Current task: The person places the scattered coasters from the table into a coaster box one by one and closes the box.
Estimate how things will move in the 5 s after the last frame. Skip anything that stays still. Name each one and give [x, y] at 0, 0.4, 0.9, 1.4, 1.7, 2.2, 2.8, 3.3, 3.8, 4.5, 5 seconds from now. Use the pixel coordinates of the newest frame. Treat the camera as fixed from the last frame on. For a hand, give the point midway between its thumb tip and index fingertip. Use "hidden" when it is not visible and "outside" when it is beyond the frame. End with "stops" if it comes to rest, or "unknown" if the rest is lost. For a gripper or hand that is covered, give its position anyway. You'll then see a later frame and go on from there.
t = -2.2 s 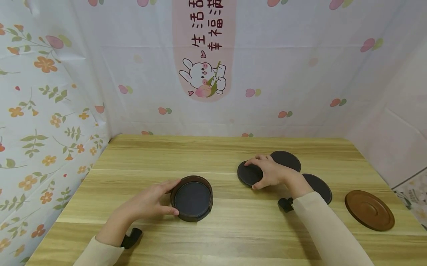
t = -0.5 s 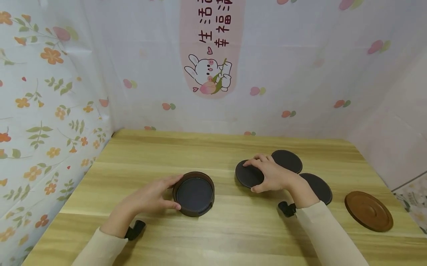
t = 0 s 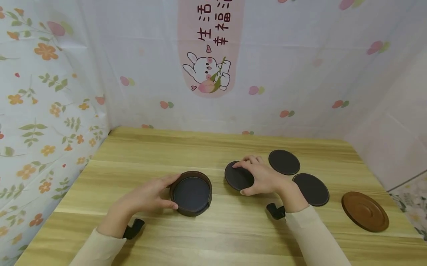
round black coaster: [239, 176] [230, 179] [223, 181] [213, 183] [207, 185] [198, 188] [191, 190] [189, 190] [189, 191] [189, 193] [189, 196]
right hand: [239, 180] [230, 184] [222, 186] [212, 189] [206, 192] [198, 193] [192, 196] stops

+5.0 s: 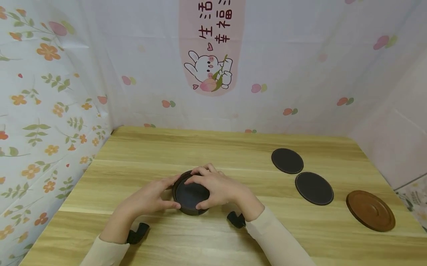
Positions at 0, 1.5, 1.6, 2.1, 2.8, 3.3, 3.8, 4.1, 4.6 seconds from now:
right hand: [192, 196] [244, 180] [248, 180] [265, 175] [289, 170] [307, 172] [316, 180] [315, 181] [311, 186]

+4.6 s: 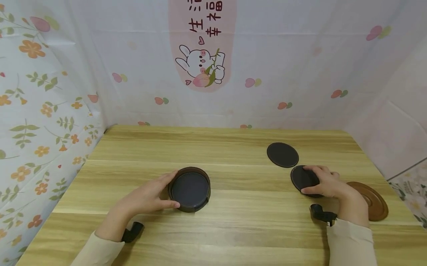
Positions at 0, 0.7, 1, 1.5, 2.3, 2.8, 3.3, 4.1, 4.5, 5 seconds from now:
round black coaster: [307, 180] [305, 180] [304, 180] [303, 181] [307, 180] [302, 179] [294, 178] [282, 176] [276, 177] [269, 175]
right hand: [307, 180] [306, 181] [304, 182] [303, 181] [306, 180] [301, 179] [292, 179] [280, 178] [274, 179] [268, 177]

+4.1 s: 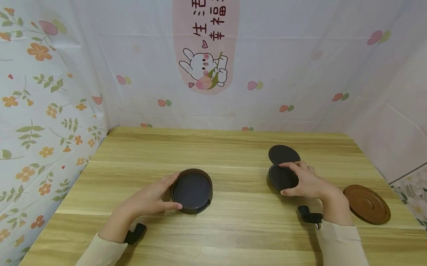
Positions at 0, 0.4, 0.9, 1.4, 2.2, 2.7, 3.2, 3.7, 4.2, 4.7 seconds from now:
round black coaster: [284, 178] [278, 178] [272, 177] [263, 176] [248, 176] [239, 177] [232, 178] [222, 182] [212, 184] [203, 186]
right hand: [282, 180] [276, 181] [270, 179] [262, 179] [248, 179] [240, 181] [231, 182] [221, 186] [211, 188] [202, 191]

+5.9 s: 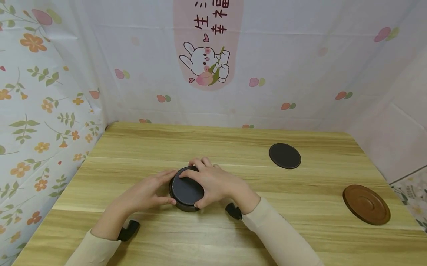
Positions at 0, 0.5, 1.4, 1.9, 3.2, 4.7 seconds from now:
right hand: [188, 192] [188, 193] [189, 191] [194, 183] [253, 167] [282, 159]

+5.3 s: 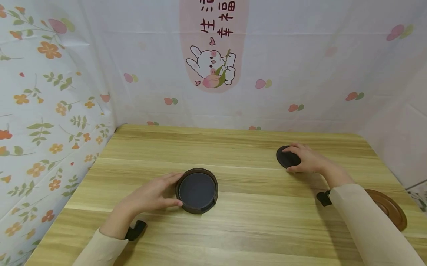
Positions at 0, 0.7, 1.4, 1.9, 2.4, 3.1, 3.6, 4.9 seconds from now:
round black coaster: [290, 157] [289, 157] [287, 161] [288, 162] [289, 164] [290, 168] [286, 169] [267, 174]
right hand: [287, 161] [286, 161] [285, 164] [286, 165] [287, 167] [287, 171] [284, 172] [266, 179]

